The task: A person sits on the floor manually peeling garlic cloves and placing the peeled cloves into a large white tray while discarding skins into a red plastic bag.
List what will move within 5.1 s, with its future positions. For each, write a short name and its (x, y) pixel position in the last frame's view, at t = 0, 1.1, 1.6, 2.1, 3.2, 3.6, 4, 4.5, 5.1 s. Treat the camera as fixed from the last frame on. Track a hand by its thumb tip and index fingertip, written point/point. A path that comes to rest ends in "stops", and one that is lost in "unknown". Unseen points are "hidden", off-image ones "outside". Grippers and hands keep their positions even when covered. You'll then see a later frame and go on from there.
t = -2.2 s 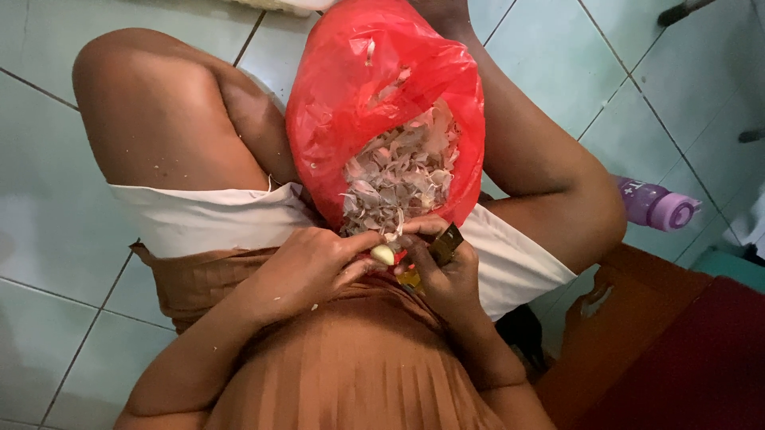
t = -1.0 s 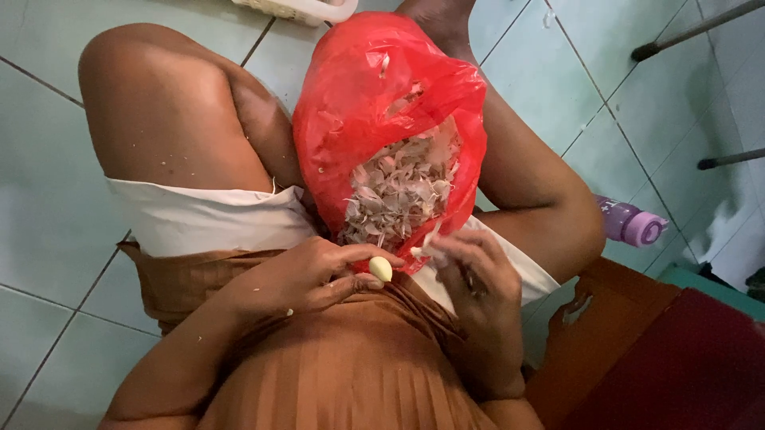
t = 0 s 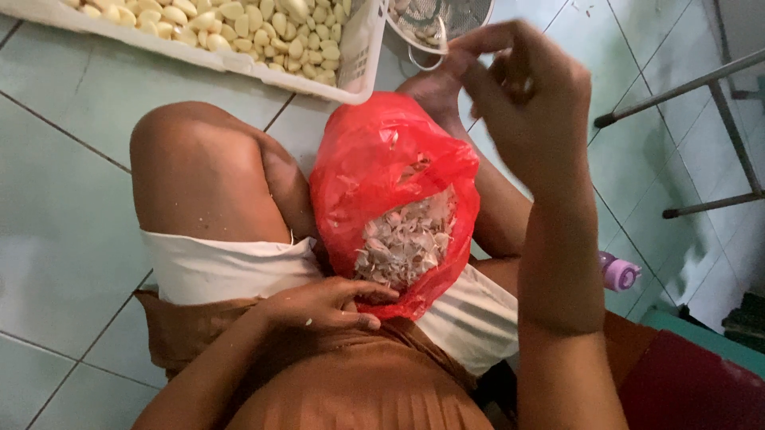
small knife with yellow handle: (516, 86) (469, 31) (497, 28) (418, 287) (400, 318) (399, 313) (400, 305) (408, 309) (416, 305)
slender garlic clove: hidden hidden (454, 9) (376, 287) (365, 296) (368, 294) (371, 291) (377, 295) (381, 308)
left hand: (377, 326)/(400, 303) (378, 299)/(388, 300) (378, 298)/(392, 298) (382, 307)/(389, 299) (353, 314)/(358, 300) (360, 313)/(361, 299) (360, 309)/(362, 293) (363, 309)/(378, 288) (363, 319)/(373, 305)
right hand: (455, 54)/(463, 57) (406, 5)/outside (461, 15)/(460, 6) (390, 291)/(387, 281) (388, 323)/(381, 295) (391, 322)/(385, 293) (392, 313)/(387, 289) (395, 305)/(388, 289) (406, 291)/(392, 281)

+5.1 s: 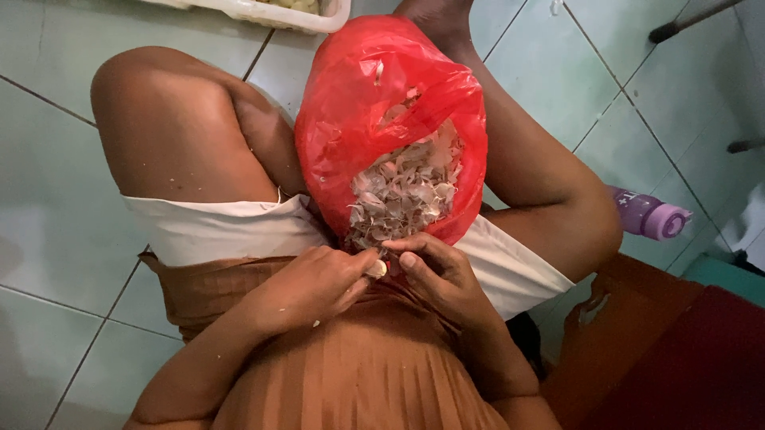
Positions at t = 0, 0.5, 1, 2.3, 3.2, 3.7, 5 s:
small knife with yellow handle: (412, 265) (419, 282) (428, 279) (426, 286) (421, 290) (420, 293) (420, 272)
slender garlic clove: (377, 269) (374, 276) (377, 261) (376, 282) (374, 291) (375, 295) (374, 287)
left hand: (360, 280)/(372, 265) (360, 283)/(375, 273) (358, 274)/(376, 257) (362, 291)/(376, 276) (360, 305)/(363, 297) (358, 303)/(365, 295) (353, 293)/(379, 267)
right hand: (401, 251)/(386, 240) (381, 279)/(377, 265) (387, 274)/(382, 259) (401, 295)/(383, 269) (395, 302)/(377, 281) (390, 302)/(381, 284) (382, 287)/(380, 281)

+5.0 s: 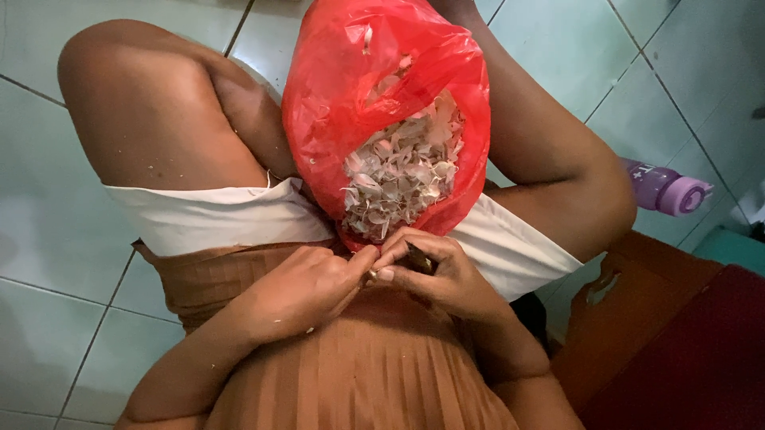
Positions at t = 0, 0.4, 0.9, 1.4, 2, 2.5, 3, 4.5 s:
small knife with yellow handle: (417, 259) (433, 266) (438, 253) (433, 277) (431, 280) (428, 281) (418, 283) (437, 274)
slender garlic clove: (371, 275) (373, 267) (377, 256) (374, 277) (370, 294) (371, 296) (362, 295) (373, 270)
left hand: (349, 281)/(376, 253) (364, 256)/(384, 195) (369, 270)/(369, 259) (369, 295)/(376, 276) (363, 308)/(367, 301) (363, 314)/(371, 305) (357, 311)/(362, 306) (364, 285)/(387, 263)
right hand: (377, 276)/(376, 270) (398, 246)/(393, 247) (404, 237)/(400, 237) (432, 304)/(394, 234) (387, 310)/(379, 282) (393, 295)/(378, 289) (387, 292)/(375, 283) (389, 267)/(390, 263)

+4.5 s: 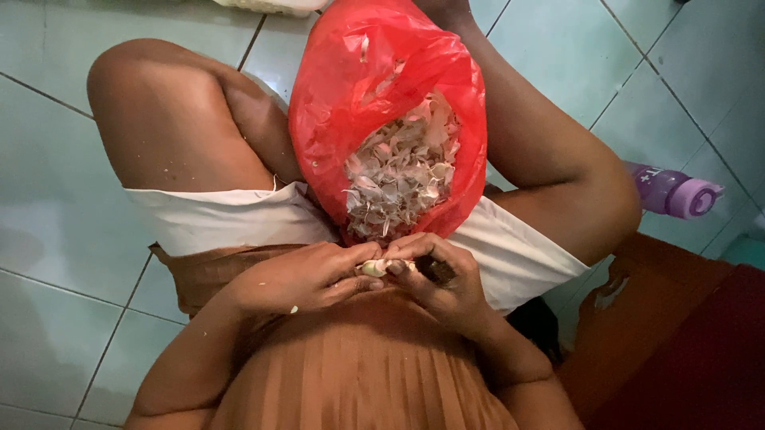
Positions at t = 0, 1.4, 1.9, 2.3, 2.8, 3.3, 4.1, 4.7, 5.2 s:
small knife with yellow handle: (435, 270) (422, 259) (399, 173) (468, 185) (451, 204) (465, 198) (446, 216) (436, 231) (444, 252)
slender garlic clove: (374, 268) (371, 246) (279, 96) hidden hidden hidden hidden hidden hidden
garlic clove with papery white skin: hidden hidden hidden hidden hidden hidden (395, 218) (388, 236) (396, 234)
left hand: (366, 282)/(389, 262) (369, 260)/(367, 256) (371, 266)/(377, 252) (366, 266)/(361, 265) (374, 254)/(376, 244) (385, 294)/(379, 286) (364, 263)/(370, 241) (376, 255)/(387, 232) (378, 248)/(386, 221)
right hand: (389, 263)/(390, 259) (377, 258)/(377, 237) (364, 152)/(333, 114) (387, 167)/(381, 145) (413, 200)/(413, 185) (388, 183)/(379, 168) (415, 215)/(412, 210) (397, 236)/(398, 213) (392, 246)/(395, 220)

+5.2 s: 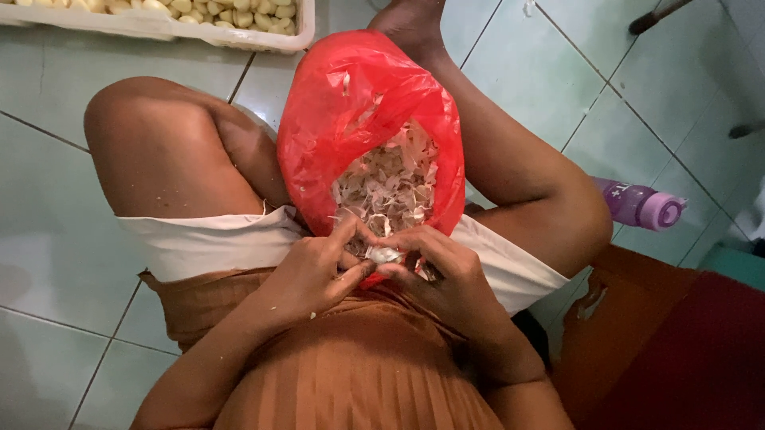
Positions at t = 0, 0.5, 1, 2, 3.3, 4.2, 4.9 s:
small knife with yellow handle: (426, 270) (441, 259) (417, 297) (395, 283) (407, 290) (417, 285) (414, 282)
garlic clove with papery white skin: (381, 254) (379, 258) (370, 263) (370, 263) (381, 281) (379, 283) (380, 257)
left hand: (365, 268)/(372, 242) (369, 278)/(375, 253) (359, 276)/(358, 245) (365, 277)/(370, 256) (372, 289)/(378, 270) (368, 287)/(374, 271) (376, 273)/(382, 243)
right hand: (377, 266)/(379, 241) (400, 266)/(394, 226) (440, 294)/(383, 270) (390, 292)/(386, 258) (407, 301)/(391, 274) (408, 295)/(387, 273) (394, 265)/(398, 259)

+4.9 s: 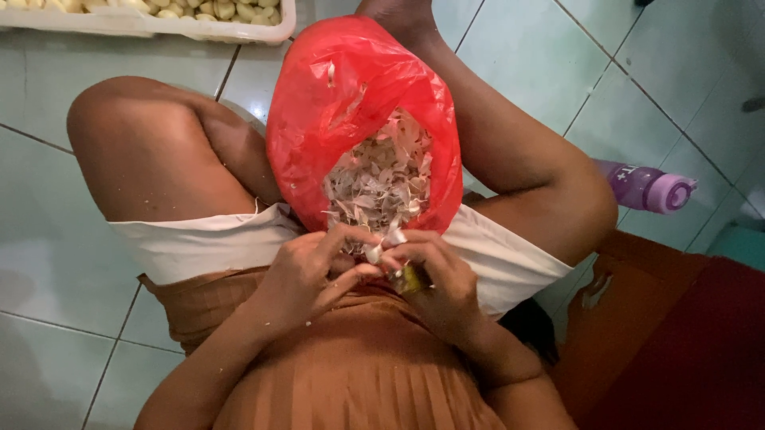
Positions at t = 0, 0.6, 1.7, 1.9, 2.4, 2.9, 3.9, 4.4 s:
small knife with yellow handle: (410, 278) (432, 273) (423, 263) (423, 262) (410, 298) (399, 285) (408, 270) (421, 272)
garlic clove with papery white skin: (374, 253) (374, 254) (372, 263) (372, 263) (368, 267) (369, 262) (378, 267) (377, 301)
left hand: (370, 270)/(375, 239) (369, 271)/(373, 244) (355, 281)/(359, 266) (354, 286)/(358, 271) (353, 275)/(356, 264) (358, 276)/(356, 263) (360, 283)/(366, 265) (368, 307)/(371, 294)
right hand: (389, 261)/(392, 255) (412, 251)/(410, 252) (395, 250)/(391, 252) (392, 250)/(388, 250) (410, 309)/(382, 264) (391, 285)/(374, 254) (361, 299)/(362, 247) (397, 295)/(384, 287)

